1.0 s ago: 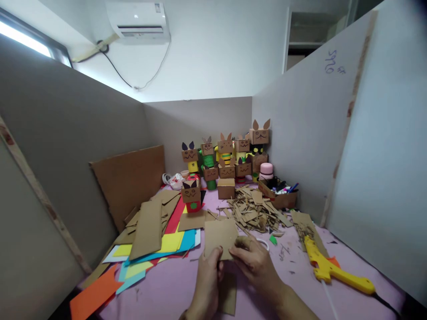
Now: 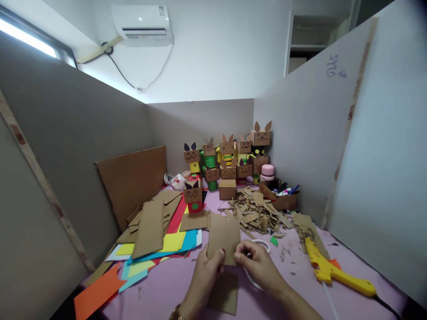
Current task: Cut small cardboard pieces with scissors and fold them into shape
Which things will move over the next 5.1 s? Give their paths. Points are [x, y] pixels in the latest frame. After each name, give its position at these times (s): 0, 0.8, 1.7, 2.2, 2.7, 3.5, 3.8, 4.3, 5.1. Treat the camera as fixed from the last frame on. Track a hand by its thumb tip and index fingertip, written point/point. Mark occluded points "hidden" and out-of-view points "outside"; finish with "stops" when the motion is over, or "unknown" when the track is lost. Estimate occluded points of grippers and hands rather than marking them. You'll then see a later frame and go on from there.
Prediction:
larger brown cardboard square: [223, 239] [230, 236] [221, 235] [215, 235] [214, 237] [212, 241] stops
strip of clear tape: hidden [248, 237] [289, 215] [276, 221] [256, 232] [239, 252] [228, 258] [230, 253] [230, 256]
left hand: [225, 250]/[224, 253] [233, 247]/[231, 244] unknown
right hand: [235, 255]/[238, 260] [248, 230]/[247, 237] [294, 213]/[289, 218] [286, 218]/[284, 215] [259, 225]/[258, 226] [238, 239]/[238, 244] [231, 258]/[229, 261] [236, 251]/[233, 255] [231, 255]/[225, 252]

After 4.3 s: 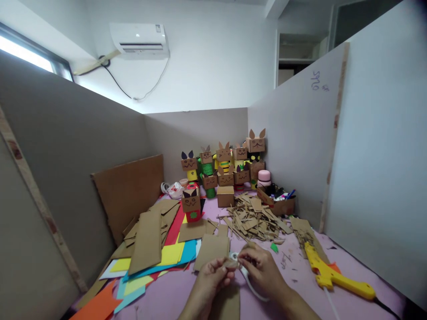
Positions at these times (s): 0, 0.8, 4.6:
left hand: [232, 264]/[232, 262] [237, 267]/[229, 272] [212, 263]/[206, 249]
right hand: [238, 261]/[235, 265] [233, 265]/[227, 262] [229, 296]/[225, 276]

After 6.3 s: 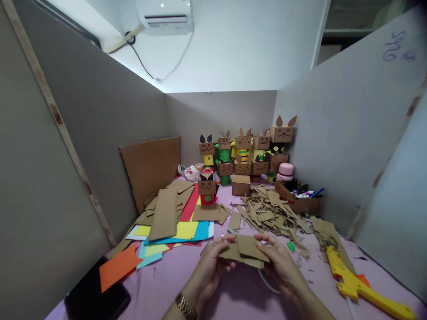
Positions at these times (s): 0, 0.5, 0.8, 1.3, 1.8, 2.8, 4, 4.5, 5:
larger brown cardboard square: [239, 252] [243, 250] [236, 237] [236, 247] [234, 240] [244, 246] [243, 238] stops
smaller brown cardboard rectangle: [252, 248] [253, 252] [253, 246] [246, 247] [257, 244] [262, 242] [257, 242] [249, 247] [246, 247]
left hand: [230, 241]/[234, 237] [225, 239]/[232, 234] [215, 230]/[221, 219] [228, 247]/[226, 244] [224, 233]/[228, 227] [231, 243]/[236, 240] [237, 253]/[234, 225] [236, 255]/[231, 225] [242, 248]/[243, 231]
right hand: [254, 239]/[256, 237] [253, 249]/[253, 243] [259, 240]/[261, 228] [260, 262]/[252, 256] [263, 244]/[272, 229] [261, 240]/[263, 236] [266, 237]/[267, 228] [258, 243]/[259, 233] [262, 239]/[262, 230]

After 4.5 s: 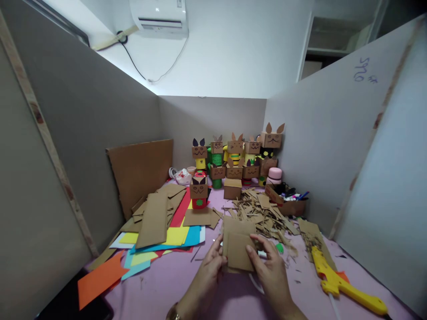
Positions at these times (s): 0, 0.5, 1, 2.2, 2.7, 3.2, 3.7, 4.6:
larger brown cardboard square: [238, 240] [236, 240] [235, 237] [226, 252] [237, 233] [236, 239] [236, 239] [228, 235]
smaller brown cardboard rectangle: [241, 252] [238, 251] [237, 249] [230, 255] [240, 246] [239, 247] [239, 246] [231, 242]
left hand: [228, 260]/[224, 230] [234, 253]/[235, 235] [232, 249]/[229, 233] [229, 246]/[229, 234] [230, 248]/[234, 239] [237, 262]/[235, 244] [239, 259]/[236, 248] [235, 255]/[230, 241]
right hand: [250, 247]/[251, 237] [253, 243]/[254, 234] [251, 241]/[241, 241] [246, 261]/[239, 257] [245, 244]/[241, 242] [245, 244]/[245, 246] [246, 243]/[249, 233] [241, 251]/[241, 235]

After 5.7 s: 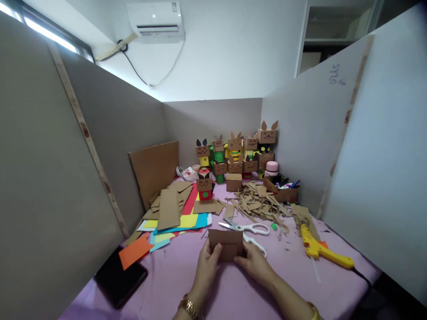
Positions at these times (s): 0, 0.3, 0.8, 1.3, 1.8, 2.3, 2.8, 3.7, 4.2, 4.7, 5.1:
larger brown cardboard square: [225, 242] [226, 243] [227, 244] [226, 243] [226, 244] [226, 243] [226, 244] [226, 244] [226, 244] [228, 251] [229, 247]
left hand: [222, 243]/[223, 235] [223, 243]/[222, 233] [223, 244]/[224, 235] [223, 245]/[223, 234] [223, 246]/[224, 238] [224, 251]/[224, 239] [224, 257]/[222, 240] [220, 248]/[222, 238] [225, 255]/[222, 239] [225, 254]/[225, 252] [225, 258]/[226, 245]
right hand: [233, 257]/[227, 243] [234, 243]/[228, 237] [233, 245]/[227, 236] [234, 245]/[227, 238] [232, 250]/[227, 240] [231, 255]/[226, 240] [232, 256]/[227, 243] [231, 253]/[227, 240] [233, 246]/[227, 241] [234, 252]/[232, 255] [234, 258]/[228, 250]

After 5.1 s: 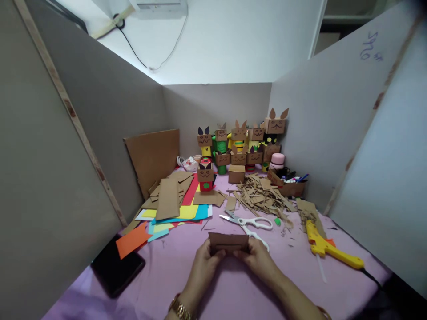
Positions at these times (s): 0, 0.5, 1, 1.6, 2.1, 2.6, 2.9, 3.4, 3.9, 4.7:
larger brown cardboard square: [229, 241] [227, 238] [228, 238] [228, 239] [232, 226] [234, 211] [233, 214] [215, 206] [203, 203] [196, 199]
smaller brown cardboard rectangle: [229, 250] [227, 248] [228, 249] [227, 250] [238, 237] [239, 218] [235, 223] [216, 210] [202, 207] [197, 203]
white-handled scissors: [248, 226] [248, 226] [248, 226] [248, 226] [248, 226] [248, 226] [248, 226] [245, 228] [239, 224] [246, 210]
left hand: [225, 252]/[226, 239] [224, 250]/[225, 234] [222, 241]/[224, 230] [225, 248]/[226, 235] [225, 221]/[233, 222] [219, 207]/[232, 212] [235, 220]/[238, 213] [217, 211]/[215, 207] [203, 208]/[200, 206] [198, 203]/[195, 198]
right hand: [234, 253]/[228, 244] [236, 242]/[228, 234] [235, 242]/[227, 233] [234, 247]/[227, 236] [239, 235]/[232, 229] [240, 218]/[236, 213] [239, 222]/[233, 212] [243, 220]/[243, 219] [250, 230]/[242, 221] [241, 224]/[239, 211]

